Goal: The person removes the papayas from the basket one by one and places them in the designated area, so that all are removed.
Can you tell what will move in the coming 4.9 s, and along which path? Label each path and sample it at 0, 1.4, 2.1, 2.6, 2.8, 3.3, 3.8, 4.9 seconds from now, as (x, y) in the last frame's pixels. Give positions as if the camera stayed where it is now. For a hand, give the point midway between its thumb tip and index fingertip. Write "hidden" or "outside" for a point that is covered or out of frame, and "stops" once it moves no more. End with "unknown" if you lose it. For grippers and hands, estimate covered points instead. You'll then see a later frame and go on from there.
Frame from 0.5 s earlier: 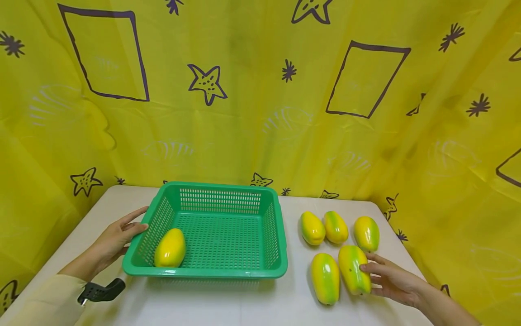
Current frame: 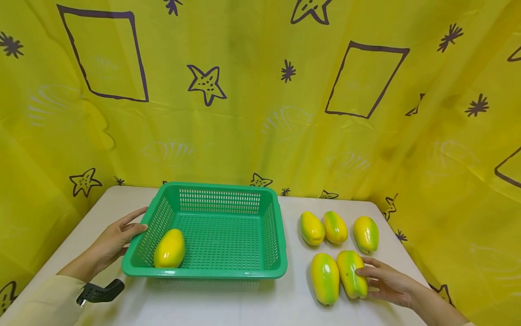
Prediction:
yellow-green papaya: (353, 274) (336, 277) stops
right hand: (363, 265) (366, 249) (287, 201) (228, 191) (210, 194) (180, 219) (176, 235) (173, 243)

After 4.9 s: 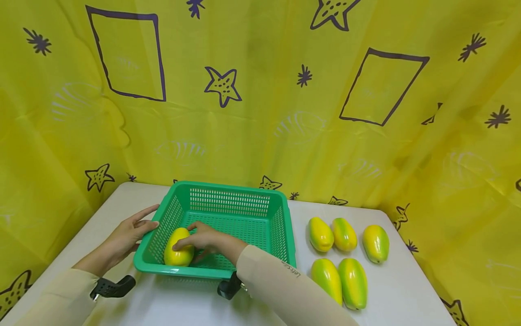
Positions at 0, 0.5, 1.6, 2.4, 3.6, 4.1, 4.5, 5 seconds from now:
yellow-green papaya: (179, 248) (178, 247) (196, 240) (226, 248) (314, 264) (359, 274) (381, 283) (398, 284)
right hand: (183, 241) (182, 247) (201, 237) (232, 236) (324, 250) (371, 260) (394, 273) (414, 278)

